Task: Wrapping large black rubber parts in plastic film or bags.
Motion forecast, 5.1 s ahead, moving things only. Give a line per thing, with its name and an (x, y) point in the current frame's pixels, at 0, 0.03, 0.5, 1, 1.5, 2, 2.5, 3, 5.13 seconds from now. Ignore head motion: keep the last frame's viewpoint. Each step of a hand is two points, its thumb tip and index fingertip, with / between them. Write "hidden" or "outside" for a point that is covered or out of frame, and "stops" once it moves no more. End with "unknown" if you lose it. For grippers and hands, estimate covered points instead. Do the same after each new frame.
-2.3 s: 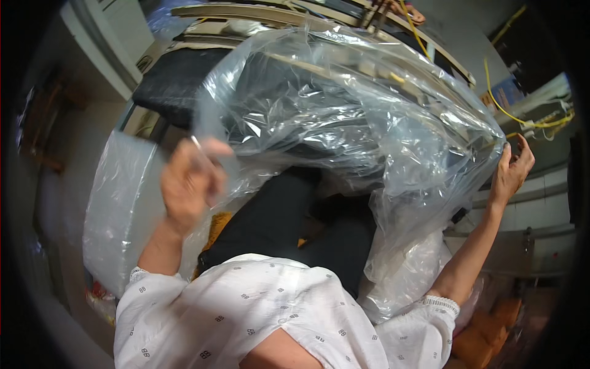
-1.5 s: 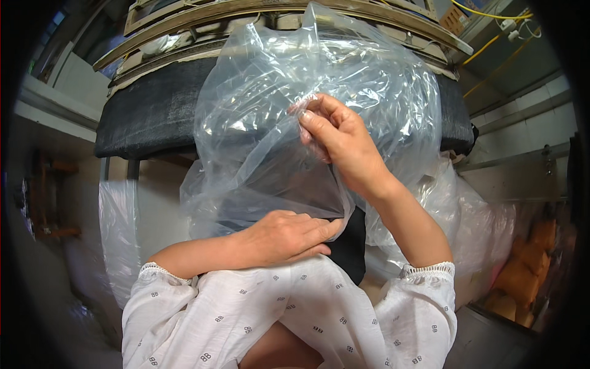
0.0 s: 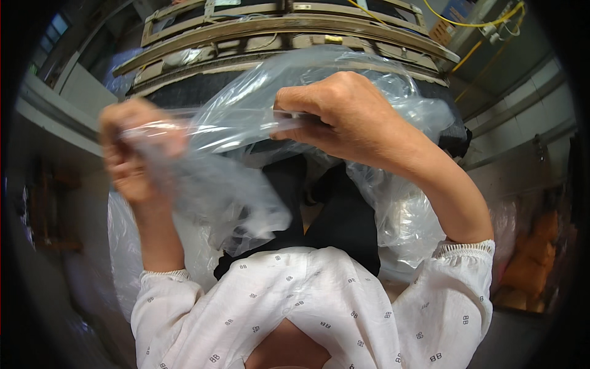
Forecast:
large clear plastic bag: (267, 125) (265, 127) (300, 184) (385, 154) (351, 175) (272, 148) (266, 145) (248, 152) (324, 158)
left hand: (142, 149)/(133, 131) (113, 155)/(107, 137) (82, 123)/(82, 118) (123, 113)/(118, 113) (96, 141)/(91, 139) (135, 107)/(136, 106) (141, 97)/(140, 97) (131, 97)/(131, 98) (110, 126)/(109, 125)
right hand: (292, 132)/(303, 118) (298, 132)/(310, 118) (410, 245)/(415, 237) (556, 124)/(554, 122) (438, 110)/(442, 101) (443, 79)/(443, 76) (186, 192)/(184, 192) (186, 206)/(188, 207) (436, 112)/(434, 114)

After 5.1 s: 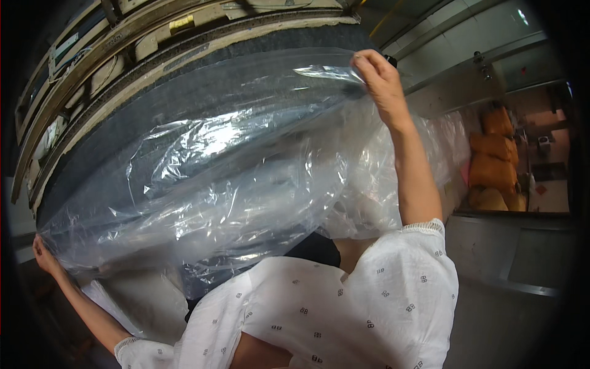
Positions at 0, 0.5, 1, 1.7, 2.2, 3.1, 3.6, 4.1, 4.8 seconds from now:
large clear plastic bag: (226, 171) (217, 204) (217, 211) (161, 172) (158, 156) (149, 161) (141, 195) (159, 203) (157, 208)
right hand: (351, 66)/(349, 68) (318, 120)/(317, 119) (310, 109)/(316, 104) (355, 12)/(356, 12) (340, 10)/(342, 11) (348, 8)/(351, 16) (372, 40)/(373, 45) (376, 42)/(377, 48) (370, 44)/(377, 50)

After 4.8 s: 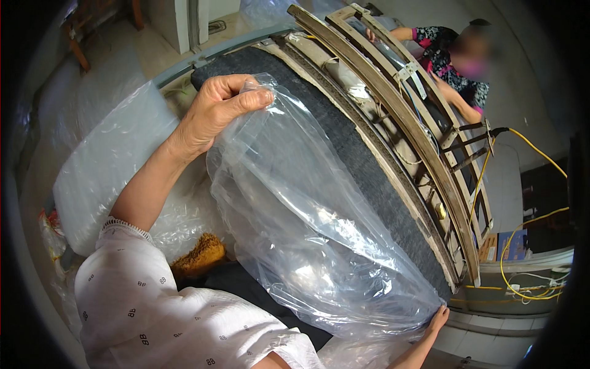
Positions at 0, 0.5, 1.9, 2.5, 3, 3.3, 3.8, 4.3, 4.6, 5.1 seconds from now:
large clear plastic bag: (309, 226) (335, 250) (355, 254) (360, 252) (331, 237) (321, 253) (376, 288) (380, 311) (355, 308) (352, 329)
left hand: (267, 99)/(265, 106) outside (413, 176)/(409, 170) (406, 165)/(395, 163) (404, 192)/(400, 188) (396, 228)/(409, 226) (403, 194)/(418, 181) (419, 297)/(422, 291) (332, 136)/(334, 130) (230, 25)/(230, 24)
right hand: (444, 305)/(441, 311) (436, 287)/(431, 290) (439, 232)/(437, 234) (442, 236)/(444, 247) (437, 260)/(432, 267) (430, 285)/(431, 293) (431, 307)/(422, 311) (435, 310)/(437, 309) (393, 326)/(395, 326) outside

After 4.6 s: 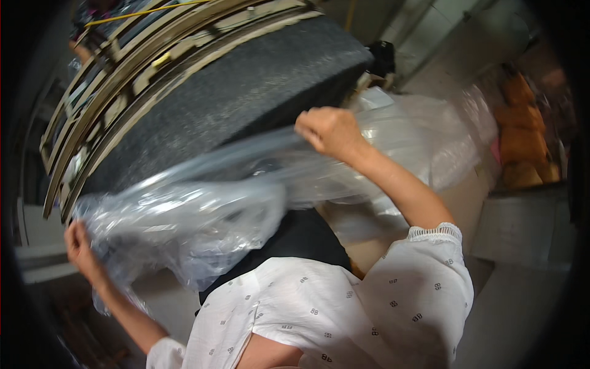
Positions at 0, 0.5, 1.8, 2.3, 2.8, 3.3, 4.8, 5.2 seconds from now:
large clear plastic bag: (226, 203) (286, 193) (195, 177) (147, 240) (181, 219) (217, 183) (190, 176) (211, 165)
left hand: (76, 229)/(76, 224) (63, 255)/(63, 253) (66, 221)/(68, 222) (65, 226)/(66, 226) (64, 231)/(65, 230) (74, 256)/(73, 254) (79, 306)/(67, 301) (70, 229)/(71, 225)
right hand: (306, 127)/(309, 125) (448, 77)/(445, 77) (190, 280)/(175, 262) (263, 210)/(243, 226) (443, 111)/(428, 101) (339, 79)/(337, 53) outside (304, 9)/(307, 10)

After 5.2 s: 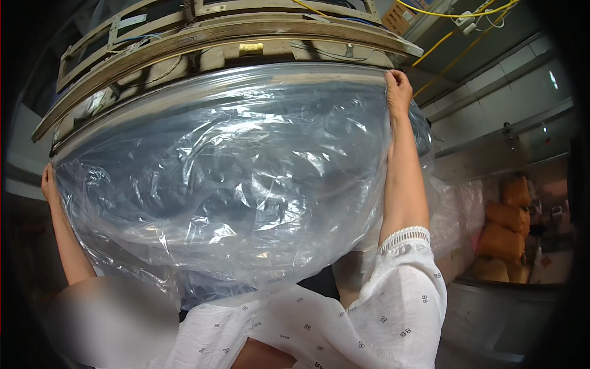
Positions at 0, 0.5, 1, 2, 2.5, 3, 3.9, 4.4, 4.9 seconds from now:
large clear plastic bag: (240, 180) (229, 170) (234, 166) (288, 215) (311, 197) (260, 195) (137, 230) (113, 218) (244, 222)
left hand: (47, 167)/(49, 163) (39, 159)/(38, 161) (48, 162)/(51, 160) (276, 113)/(272, 113) (39, 192)/(39, 192) (46, 215)/(47, 215) (54, 163)/(57, 163) (48, 166)/(51, 168) (47, 184)/(48, 180)
right hand: (387, 73)/(387, 73) (374, 66)/(383, 70) (383, 64)/(388, 71) (398, 223)/(402, 225) (490, 125)/(488, 118) (394, 103)/(399, 91) (95, 176)/(98, 167) (206, 153)/(192, 164) (427, 160)/(434, 149)

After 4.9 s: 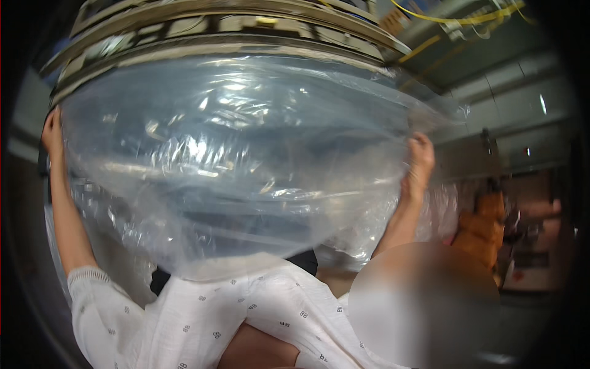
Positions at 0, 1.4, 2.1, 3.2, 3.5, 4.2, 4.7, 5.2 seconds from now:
large clear plastic bag: (244, 161) (225, 170) (256, 122) (223, 129) (221, 128) (219, 160) (283, 163) (311, 159)
right hand: (413, 142)/(420, 135) (351, 79)/(356, 82) (380, 50)/(382, 52) (377, 62)/(384, 66) (386, 59)/(385, 65) (322, 95)/(320, 95) (331, 111)/(333, 99) (337, 122)/(336, 105)

